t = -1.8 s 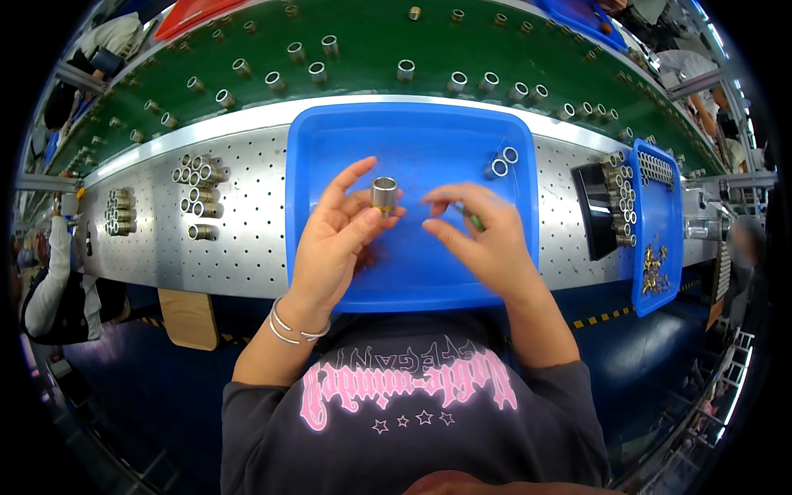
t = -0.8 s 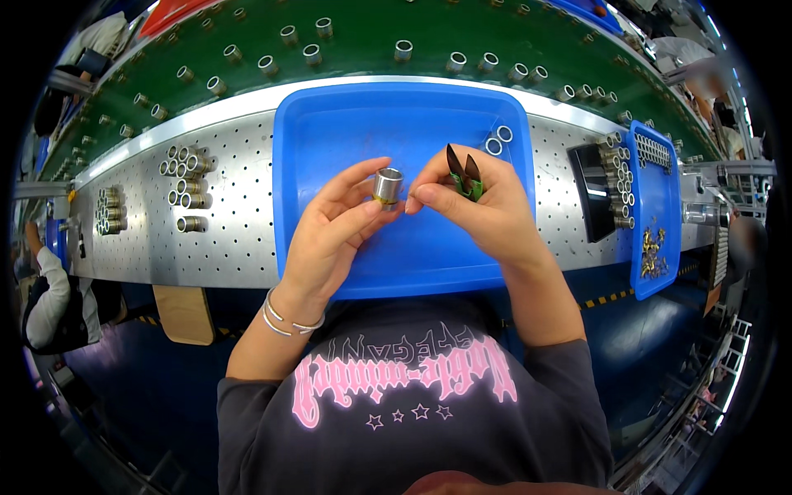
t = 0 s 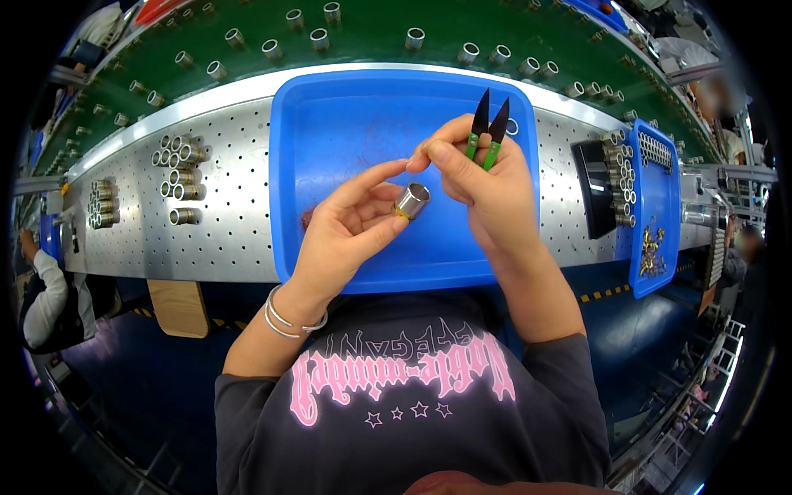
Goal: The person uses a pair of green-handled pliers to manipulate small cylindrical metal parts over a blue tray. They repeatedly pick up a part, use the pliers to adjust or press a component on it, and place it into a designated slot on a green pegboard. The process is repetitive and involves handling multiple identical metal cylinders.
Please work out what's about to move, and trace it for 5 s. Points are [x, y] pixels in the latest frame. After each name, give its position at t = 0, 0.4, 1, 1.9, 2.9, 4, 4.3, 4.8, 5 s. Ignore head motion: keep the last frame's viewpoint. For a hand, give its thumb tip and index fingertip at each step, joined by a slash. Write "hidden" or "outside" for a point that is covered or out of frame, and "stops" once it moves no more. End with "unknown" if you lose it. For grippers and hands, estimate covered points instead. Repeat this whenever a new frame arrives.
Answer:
green-handled snips: [485, 136] [551, 139] [489, 136] [433, 194] [435, 191] [460, 200] [457, 179] [431, 196] [430, 197]
silver metal cylinder: [411, 200] [399, 190] [386, 176] [379, 174] [384, 173] [390, 186] [385, 173] [375, 176] [377, 178]
left hand: [402, 222]/[403, 168] [395, 216]/[394, 165] [382, 195]/[383, 154] [381, 198]/[368, 151] [372, 185]/[378, 147] [384, 202]/[394, 160] [380, 191]/[383, 144] [386, 205]/[369, 149] [388, 208]/[371, 149]
right hand: [437, 145]/[434, 148] [510, 134]/[500, 141] [489, 141]/[462, 119] [415, 198]/[418, 184] [422, 194]/[420, 172] [439, 199]/[435, 173] [427, 191]/[437, 157] [415, 203]/[420, 185] [414, 202]/[418, 187]

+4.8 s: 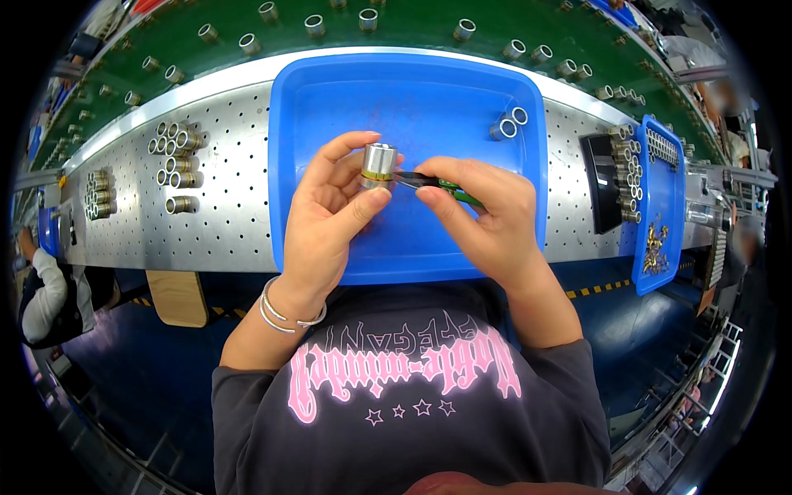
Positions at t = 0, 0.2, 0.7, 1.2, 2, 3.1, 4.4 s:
green-handled snips: [438, 186] [437, 186] [448, 179] [452, 104] outside [431, 189] [471, 157]
silver metal cylinder: [379, 163] [382, 164] [387, 166] [389, 100] [454, 29] stops
silver metal cylinder: outside outside outside outside outside [361, 169] [401, 178]
left hand: [390, 194]/[373, 135] [393, 197]/[375, 135] [398, 201]/[385, 140] [388, 197]/[382, 132] [342, 175]/[350, 175] [369, 187]/[366, 139] [391, 200]/[386, 138]
right hand: [421, 192]/[426, 174] [420, 192]/[424, 176] [424, 187]/[428, 164] [415, 105]/[413, 101] outside [406, 198]/[403, 182] [437, 160]/[437, 158]

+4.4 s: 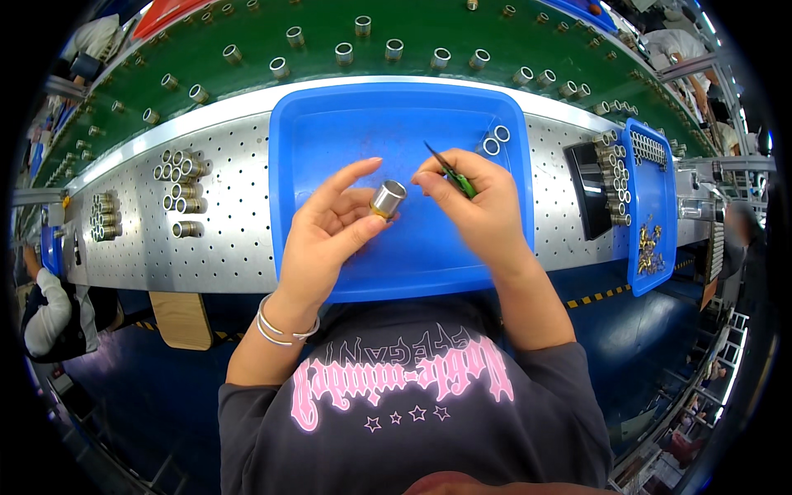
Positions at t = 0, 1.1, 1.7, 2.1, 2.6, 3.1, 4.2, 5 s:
green-handled snips: [455, 177] [539, 154] [532, 148] [537, 147] [471, 121] [405, 191] [414, 195] [418, 194]
silver metal cylinder: [387, 199] [372, 187] [368, 184] [367, 185] [368, 182] [357, 174] [363, 180] [363, 180]
left hand: [384, 220]/[377, 163] [367, 203]/[371, 161] [366, 204]/[366, 156] [365, 206]/[367, 157] [368, 202]/[369, 159] [359, 195]/[352, 151] [361, 196]/[361, 154] [372, 200]/[365, 151]
right hand: [424, 181]/[424, 180] [501, 155]/[482, 162] [483, 149]/[463, 157] [493, 143]/[471, 151] [465, 118]/[434, 106] [395, 199]/[399, 186] [400, 201]/[398, 183] [412, 197]/[401, 174]

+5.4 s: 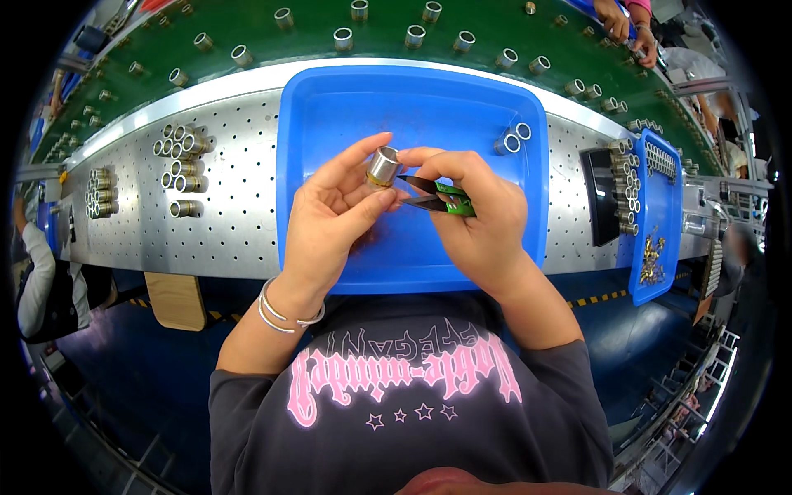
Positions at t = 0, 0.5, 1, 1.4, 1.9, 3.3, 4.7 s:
green-handled snips: [442, 197] [470, 201] [438, 190] [434, 192] [456, 183] [455, 191] [444, 117]
silver metal cylinder: [384, 167] [395, 182] [378, 160] [381, 169] [392, 176] [413, 208] [431, 47]
silver metal cylinder: [431, 12] [431, 12] [431, 12] [431, 12] [431, 12] [431, 12] [377, 128]
left hand: [389, 196]/[386, 138] [394, 206]/[401, 154] [382, 181]/[378, 134] [387, 192]/[380, 138] [396, 201]/[392, 149] [410, 239]/[414, 175] [376, 190]/[379, 134]
right hand: [429, 195]/[425, 172] [449, 194]/[451, 176] [419, 198]/[420, 174] [417, 196]/[418, 177] [420, 196]/[434, 159] [422, 192]/[424, 190] [413, 130]/[414, 132]

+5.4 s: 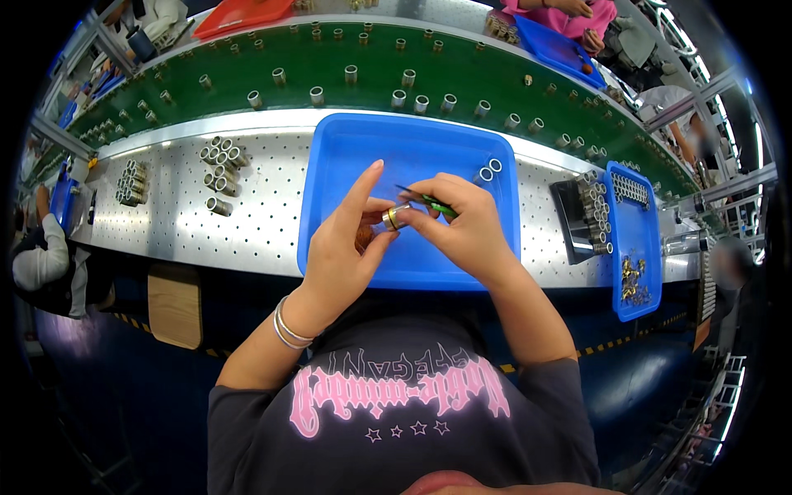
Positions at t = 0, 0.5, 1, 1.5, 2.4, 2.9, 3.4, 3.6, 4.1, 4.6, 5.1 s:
green-handled snips: [432, 204] [438, 205] [446, 200] [436, 191] [452, 150] [482, 130] [505, 122] [500, 108] [407, 184] [407, 190] [412, 191]
silver metal cylinder: [396, 218] [370, 188] [391, 159] [400, 177] [392, 168] [392, 172] [384, 168] [386, 173] [365, 154] [373, 155] [376, 154]
left hand: [392, 233]/[380, 168] [368, 211]/[370, 177] [390, 202]/[382, 149] [393, 222]/[388, 160] [388, 208]/[387, 174] [389, 213]/[391, 178] [381, 208]/[383, 175] [386, 211]/[388, 178] [364, 184]/[361, 158] [371, 189]/[365, 161] [371, 187]/[369, 160]
right hand: [410, 209]/[412, 198] [410, 212]/[413, 216] [424, 203]/[425, 185] [419, 195]/[414, 183] [416, 161]/[415, 161] [461, 126]/[454, 133] [479, 132]/[473, 129] [469, 115]/[459, 109] [399, 189]/[402, 175] [399, 193]/[401, 185] [397, 197]/[402, 189]

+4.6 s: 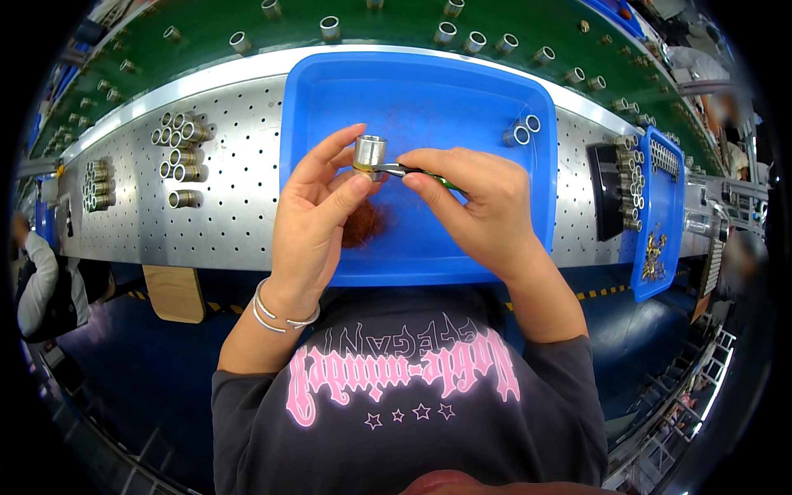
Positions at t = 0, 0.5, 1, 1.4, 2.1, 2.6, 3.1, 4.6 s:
green-handled snips: [421, 174] [428, 172] [441, 179] [455, 173] [453, 193] [477, 166] [439, 183] [521, 51]
silver metal cylinder: [369, 155] [371, 154] [386, 162] [388, 162] [391, 174] [389, 172] [377, 161] [327, 24]
left hand: [369, 177]/[359, 128] [369, 174]/[364, 126] [378, 174]/[384, 135] [374, 172]/[384, 136] [387, 193]/[396, 147] [383, 188]/[393, 145] [383, 183]/[379, 133] [327, 31]/[324, 26]
right hand: [410, 179]/[412, 166] [407, 183]/[413, 169] [421, 180]/[426, 162] [429, 176]/[431, 156] [434, 198]/[436, 175] [444, 175]/[454, 145] [423, 194]/[426, 167] [502, 43]/[496, 43]

